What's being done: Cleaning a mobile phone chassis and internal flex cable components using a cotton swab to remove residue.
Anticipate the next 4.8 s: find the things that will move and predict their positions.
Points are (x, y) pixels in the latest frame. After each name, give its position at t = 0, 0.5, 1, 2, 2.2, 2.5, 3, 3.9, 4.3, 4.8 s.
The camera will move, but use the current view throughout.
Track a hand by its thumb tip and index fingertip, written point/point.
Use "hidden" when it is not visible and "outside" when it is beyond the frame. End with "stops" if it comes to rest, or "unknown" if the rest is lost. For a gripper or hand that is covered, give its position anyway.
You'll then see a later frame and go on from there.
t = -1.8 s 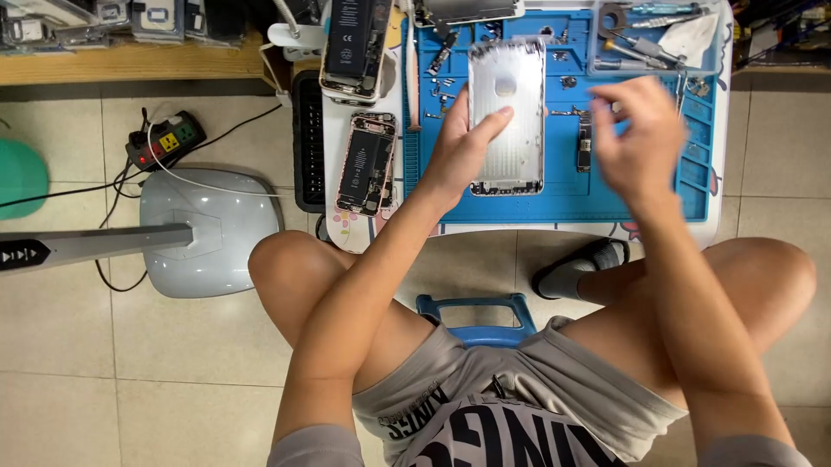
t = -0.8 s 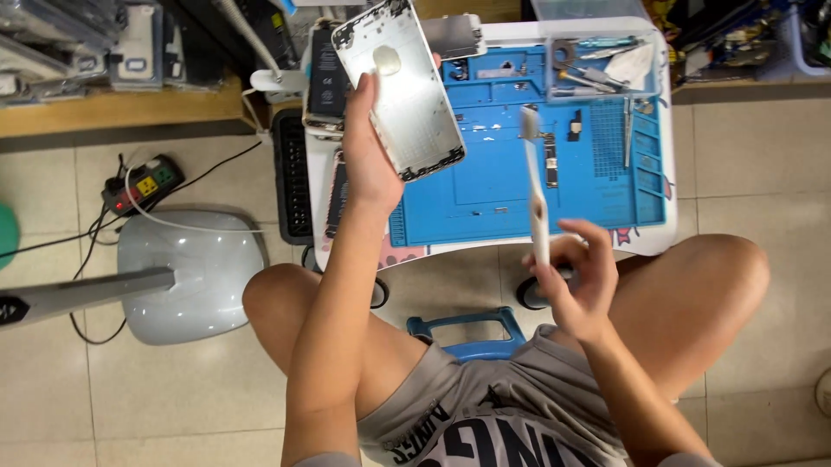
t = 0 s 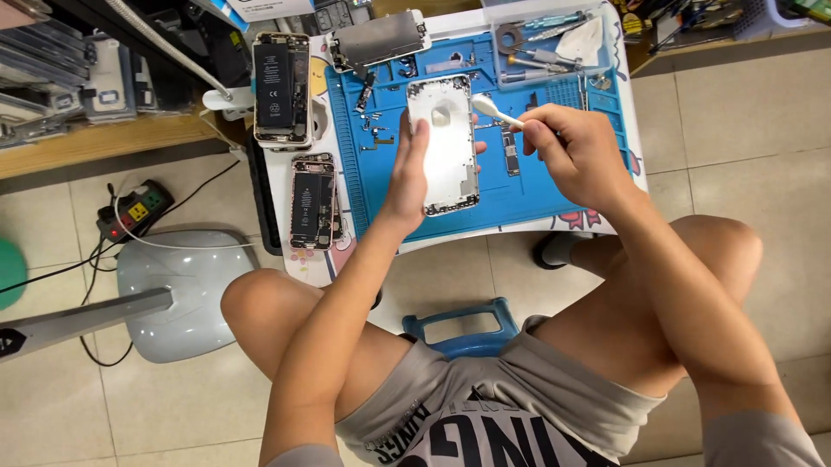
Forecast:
silver phone chassis: (444, 144) (457, 173) (457, 181) (473, 182) (470, 185) (468, 176) (463, 162) (444, 187) (451, 182) (455, 179)
white toothbrush: (522, 125) (498, 129) (490, 140) (512, 143) (507, 146) (518, 145) (526, 140) (485, 149) (492, 132) (499, 127)
left hand: (422, 122)/(436, 95) (460, 161)/(459, 129) (459, 168)/(453, 150) (457, 155)/(477, 135) (459, 162)/(477, 140) (442, 155)/(466, 147) (435, 133)/(457, 124) (459, 149)/(450, 133) (458, 141)/(449, 129) (460, 148)/(456, 119)
right hand: (525, 114)/(518, 140) (498, 132)/(492, 130) (494, 140)/(487, 144) (486, 158)/(491, 161) (483, 159)/(485, 163) (494, 158)/(501, 161) (497, 147)/(504, 154) (493, 154)/(482, 152) (511, 144)/(505, 139) (518, 138)/(511, 129)

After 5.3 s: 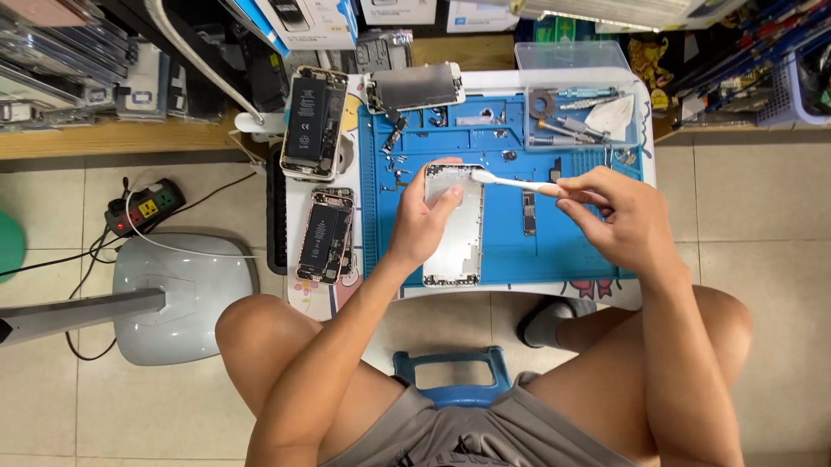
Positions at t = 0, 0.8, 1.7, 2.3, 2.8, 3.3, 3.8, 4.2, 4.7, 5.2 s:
silver phone chassis: (454, 226) (441, 220) (435, 210) (428, 199) (444, 202) (439, 206) (444, 210) (446, 218) (450, 224) (448, 229)
white toothbrush: (545, 188) (520, 191) (525, 214) (509, 223) (522, 197) (508, 209) (535, 201) (523, 207) stops
left hand: (457, 186)/(462, 163) (445, 187)/(440, 147) (438, 173)/(432, 138) (430, 168)/(407, 157) (442, 161)/(441, 142) (447, 167)/(451, 153) (452, 168)/(450, 146) (457, 173)/(456, 154) (465, 183)/(465, 154) (459, 185)/(458, 156)
right hand: (562, 201)/(559, 188) (534, 207)/(529, 192) (535, 217)/(525, 203) (517, 226)/(504, 223) (527, 201)/(509, 186) (510, 211)/(489, 202) (543, 204)/(521, 191) (518, 209)/(506, 194) (525, 207)/(516, 190) (517, 214)/(513, 189)

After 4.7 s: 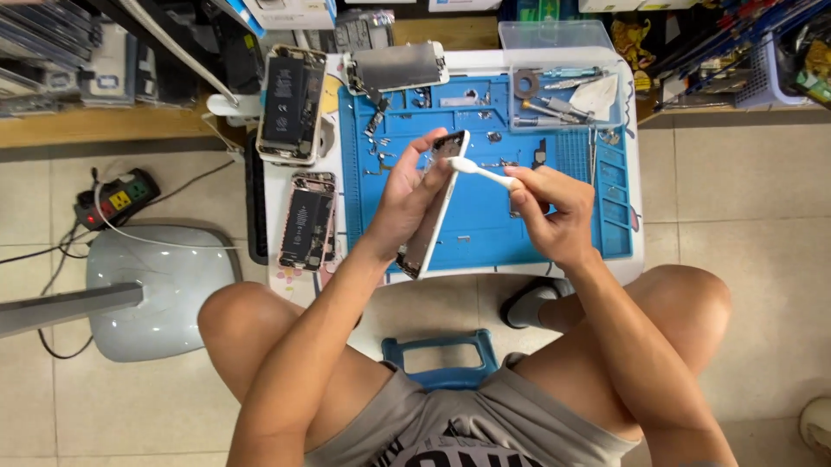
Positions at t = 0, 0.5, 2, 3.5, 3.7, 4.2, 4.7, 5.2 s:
silver phone chassis: (434, 205) (432, 210) (428, 205) (435, 200) (442, 212) (432, 197) (429, 186) (436, 205)
white toothbrush: (512, 183) (511, 186) (497, 190) (511, 176) (509, 167) (515, 192) (486, 210) (509, 152)
left hand: (448, 161)/(448, 133) (442, 164)/(441, 135) (444, 163)/(440, 140) (453, 156)/(448, 140) (457, 172)/(456, 148) (444, 154)/(442, 135) (434, 147)/(434, 132) (447, 164)/(440, 145)
right hand: (510, 186)/(500, 168) (502, 192)/(497, 168) (494, 194)/(492, 182) (508, 182)/(502, 169) (506, 171)/(502, 160) (513, 191)/(506, 194) (481, 213)/(480, 218) (514, 157)/(505, 155)

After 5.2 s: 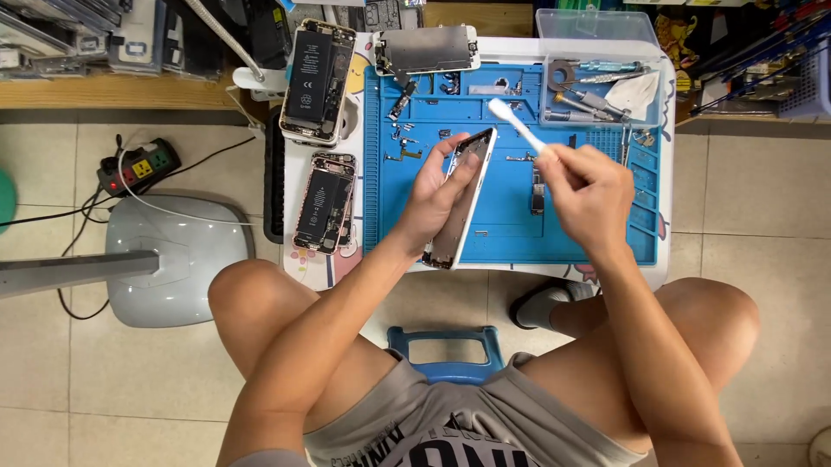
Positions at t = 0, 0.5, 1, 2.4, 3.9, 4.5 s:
silver phone chassis: (460, 198) (484, 181) (410, 119) (374, 124) (447, 144) (443, 146)
white toothbrush: (541, 148) (535, 191) (497, 217) (520, 188) (504, 199) (505, 197)
left hand: (475, 156)/(468, 136) (469, 159)/(443, 126) (366, 113)/(447, 99) (327, 142)/(411, 101) (400, 129)/(489, 137) (397, 132)/(479, 132)
right hand: (546, 154)/(537, 151) (501, 203)/(507, 222) (504, 222)/(495, 221) (522, 197)/(515, 191) (503, 196)/(502, 192) (502, 201)/(504, 194)

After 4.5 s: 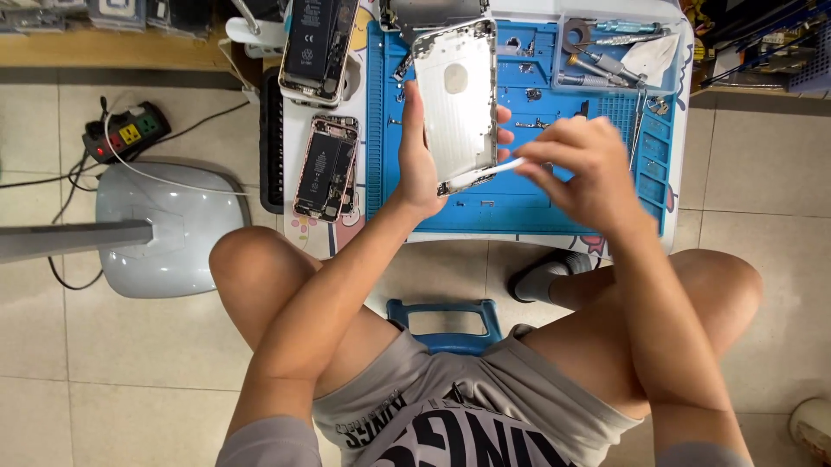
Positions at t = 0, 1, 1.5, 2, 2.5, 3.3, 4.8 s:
silver phone chassis: (456, 104) (448, 103) (442, 100) (470, 120) (484, 135) (494, 146) (469, 121)
white toothbrush: (517, 162) (514, 168) (543, 140) (563, 117) (578, 121) (562, 112) (480, 163)
left hand: (408, 87)/(494, 90) (399, 83)/(484, 86) (394, 75)/(473, 72) (435, 85)/(499, 95) (455, 95)/(514, 114) (463, 98)/(529, 139) (456, 117)/(471, 91)
right hand: (514, 167)/(516, 159) (510, 171)/(511, 164) (538, 139)/(541, 136) (560, 112)/(566, 110) (573, 117)/(578, 116) (565, 109)/(563, 106) (484, 190)/(489, 145)

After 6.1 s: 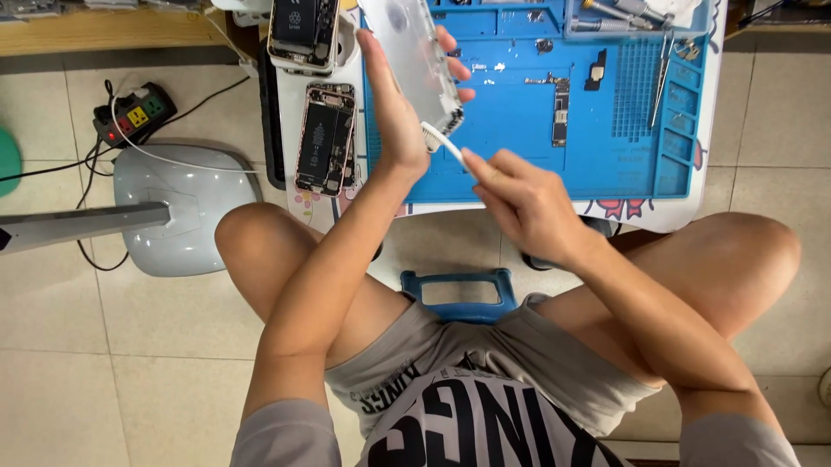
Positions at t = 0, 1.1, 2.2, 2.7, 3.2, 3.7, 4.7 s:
silver phone chassis: (413, 58) (462, 63) (471, 107) stops
white toothbrush: (465, 160) (557, 97) (520, 129) (497, 127) (527, 119) stops
left hand: (364, 37)/(444, 33) (422, 61)/(498, 27) (427, 106)/(432, 83) (430, 106)/(431, 80) (429, 105)/(429, 83) stops
right hand: (482, 185)/(464, 148) (520, 115)/(518, 130) (524, 127)/(526, 122) (500, 129)/(500, 118) (531, 118)/(525, 111) (537, 121)/(529, 113) (528, 126)/(523, 113)

